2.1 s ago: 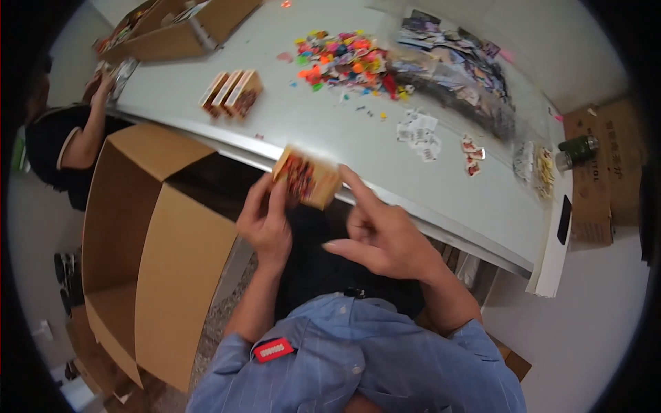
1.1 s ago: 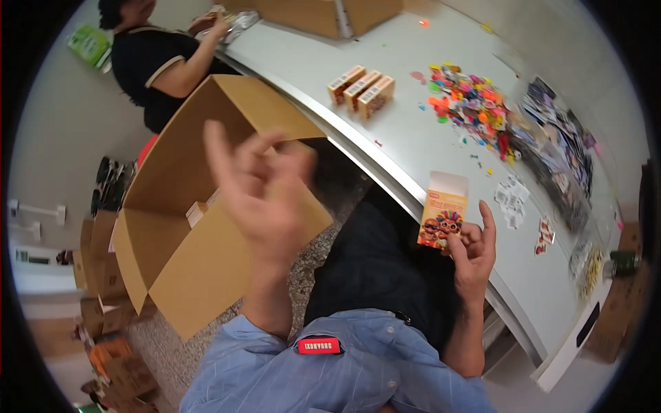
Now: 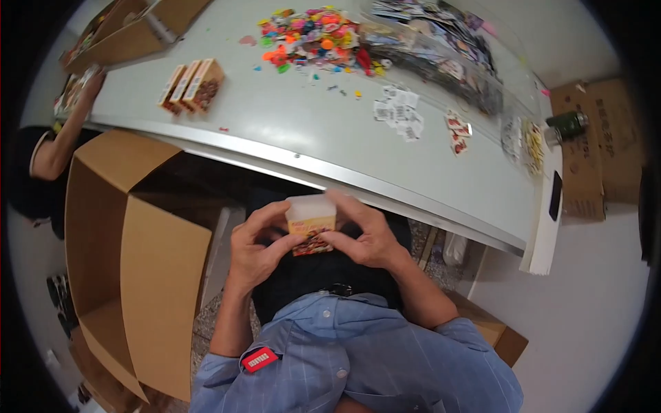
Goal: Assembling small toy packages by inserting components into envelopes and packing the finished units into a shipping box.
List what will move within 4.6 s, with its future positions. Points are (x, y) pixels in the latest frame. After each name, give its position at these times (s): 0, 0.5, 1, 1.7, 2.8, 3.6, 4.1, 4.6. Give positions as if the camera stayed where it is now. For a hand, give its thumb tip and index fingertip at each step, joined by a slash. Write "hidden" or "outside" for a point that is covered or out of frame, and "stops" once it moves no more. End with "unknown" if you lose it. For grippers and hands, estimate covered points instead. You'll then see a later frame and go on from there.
small orange printed toy box: (312, 230) (305, 241) (307, 223) (337, 128) (355, 133) (356, 130) (350, 126) (348, 126)
small red and white sticker: (459, 146) (459, 146) (457, 144) (472, 124) hidden hidden hidden hidden
dark picture card: hidden hidden hidden hidden hidden (396, 1) (429, 6) (353, 87)
left hand: (300, 238)/(287, 203) (293, 243)/(279, 225) (289, 225)/(273, 203) (323, 132)/(312, 107) (335, 145)/(330, 117) (339, 144)/(332, 116) (331, 136)/(326, 109) (334, 134)/(327, 105)
right hand: (326, 240)/(325, 193) (321, 238)/(322, 217) (461, 149)/(474, 139) (476, 131)/(476, 127) (393, 18)/(403, 13) (394, 2)/(402, 5) (452, 8)/outside (377, 80)/(361, 59)

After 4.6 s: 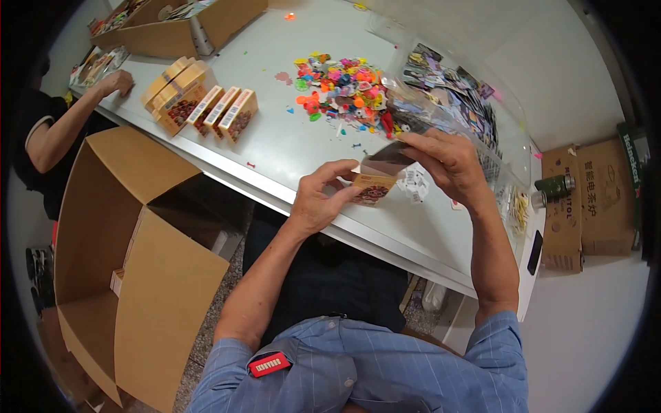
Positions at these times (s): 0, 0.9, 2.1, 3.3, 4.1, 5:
small orange printed toy box: (372, 186) (372, 196) (358, 192) stops
dark picture card: (388, 158) (374, 186) (359, 175) stops
small white barcode label: hidden hidden (418, 175) (396, 173) (383, 178) hidden
left hand: (358, 191)/(356, 163) (350, 203)/(349, 177) (344, 199)/(336, 168) (346, 198)/(337, 166) (350, 203)/(342, 172) (346, 200)/(337, 172)
right hand: (409, 155)/(401, 135) (401, 191)/(390, 183) (423, 171)/(427, 168) (399, 181)/(404, 175) (388, 184)/(388, 179) (316, 111)/(312, 103)

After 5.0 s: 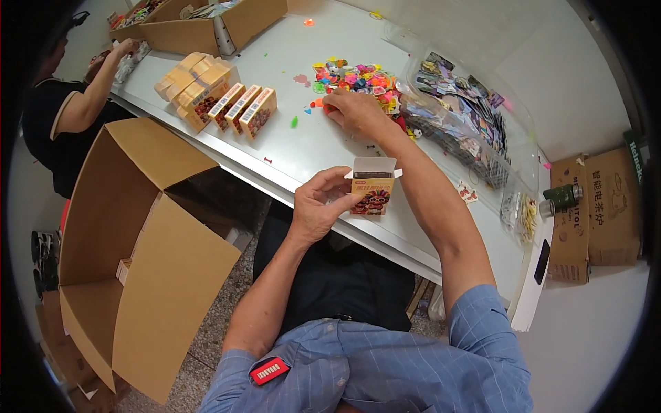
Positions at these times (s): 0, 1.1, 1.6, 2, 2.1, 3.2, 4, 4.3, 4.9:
small orange printed toy box: (372, 192) (376, 191) (376, 193) (378, 196) (375, 199) (349, 163) stops
dark picture card: (373, 174) hidden (376, 182) (377, 185) (376, 185) (346, 147) stops
small orange-red plastic toy: (326, 104) hidden (383, 186) (384, 190) hidden hidden hidden hidden hidden
small plastic trinket: hidden hidden hidden hidden hidden hidden (330, 90) (331, 87) (345, 144)
left hand: (357, 197)/(350, 170) (360, 201)/(357, 175) (358, 202)/(355, 176) (358, 205)/(356, 177) (358, 205)/(355, 178) (338, 174)/(324, 150) stops
right hand: (331, 112)/(327, 105) (383, 198)/(382, 180) (408, 176)/(393, 176) (373, 133)/(372, 128) (356, 122)/(352, 115) (336, 105)/(336, 100) (330, 91)/(331, 90) (332, 88)/(331, 84) (350, 141)/(347, 135)

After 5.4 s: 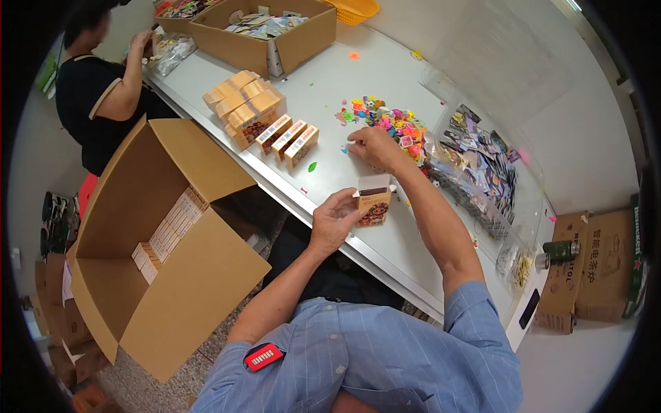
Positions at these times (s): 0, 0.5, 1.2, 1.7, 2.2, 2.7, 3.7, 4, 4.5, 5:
small orange printed toy box: (373, 205) (373, 204) (377, 212) (378, 215) (379, 215) (375, 226) (380, 224) (382, 224) (382, 221) (319, 141)
dark picture card: (373, 191) (371, 192) (378, 202) (376, 209) hidden hidden hidden hidden hidden hidden
tiny red plastic toy: (350, 144) (377, 177) hidden hidden hidden hidden hidden hidden hidden hidden
left hand: (362, 212)/(355, 189) (361, 213)/(354, 189) (362, 219)/(360, 197) (362, 220)/(366, 200) (373, 204)/(375, 202) (367, 216)/(373, 206) (373, 217)/(376, 212) (372, 225)/(378, 214) (373, 228)/(369, 207) (309, 152)/(305, 145)
right hand: (352, 143)/(349, 135) (381, 180)/(378, 172) (405, 199)/(396, 199) (391, 209)/(385, 198) (391, 211)/(385, 201) (390, 218)/(388, 208) (394, 220)/(390, 214) (394, 226)/(392, 217) (394, 221)/(395, 209) (348, 203)/(348, 189)

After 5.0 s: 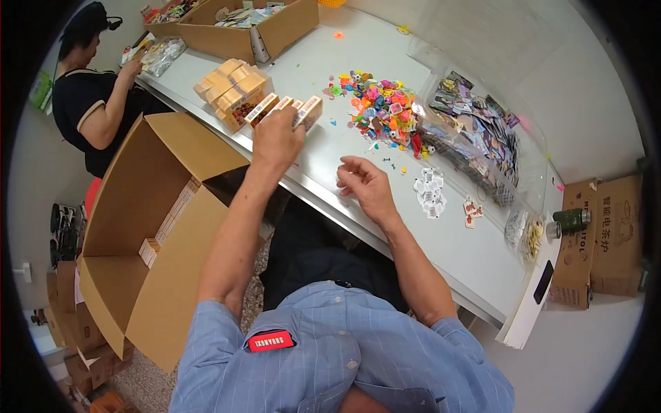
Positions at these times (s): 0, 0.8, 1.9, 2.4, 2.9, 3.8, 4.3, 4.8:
small orange printed toy box: (308, 114) (291, 115) (201, 120) (134, 223) (158, 239) (216, 182) (220, 182) hidden
row of three closed orange toy boxes: (276, 106) (276, 105) (162, 125) (119, 223) (146, 234) (201, 175) (207, 174) hidden
left hand: (299, 124)/(294, 119) (288, 129)/(257, 101) (196, 143)/(177, 110) (133, 232)/(118, 221) (159, 245)/(144, 233) (218, 187)/(201, 176) (213, 177)/(210, 180) (212, 192)/(209, 186)
right hand: (342, 172)/(342, 159) (345, 187)/(342, 183) (358, 180)/(354, 178) (313, 175)/(308, 163) (331, 180)/(325, 169) (328, 187)/(327, 180) (325, 189)/(325, 180) (313, 193)/(309, 180)

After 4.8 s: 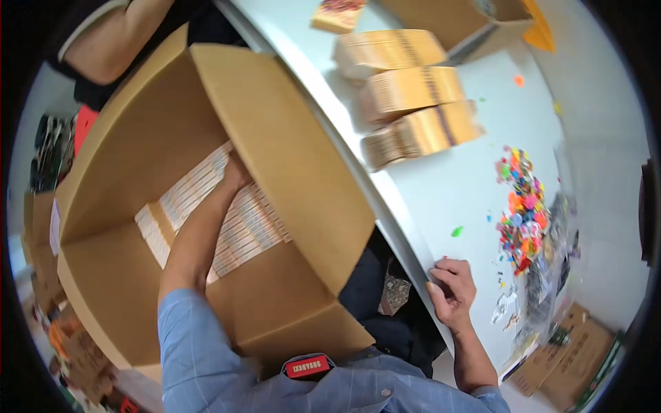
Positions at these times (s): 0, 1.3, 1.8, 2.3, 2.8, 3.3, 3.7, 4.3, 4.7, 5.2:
banded bundle of flat orange cartons: (423, 134) (460, 154) (459, 175) (463, 182) (473, 203) (494, 330) (482, 342) (473, 344) (468, 348) (469, 340)
pair of banded flat orange carton bundles: (401, 72) (437, 104) (426, 122) (425, 123) (472, 149) (446, 142) stops
left hand: (259, 161)/(254, 149) (455, 115)/(417, 89) (456, 137)/(424, 113) (463, 146)/(424, 110) (516, 213)/(521, 158) (481, 353)/(494, 319) (475, 363)/(476, 335) (491, 236)/(472, 193) (532, 236)/(521, 191) (500, 304)/(501, 281)
right hand: (431, 284)/(435, 272) (473, 171)/(472, 149) (476, 177)/(483, 157) (474, 183)/(486, 163) (486, 205)/(504, 187) (506, 346)/(517, 312) (503, 350)/(508, 327) (499, 352)/(502, 337) (491, 356)/(495, 341) (494, 348)/(496, 333)

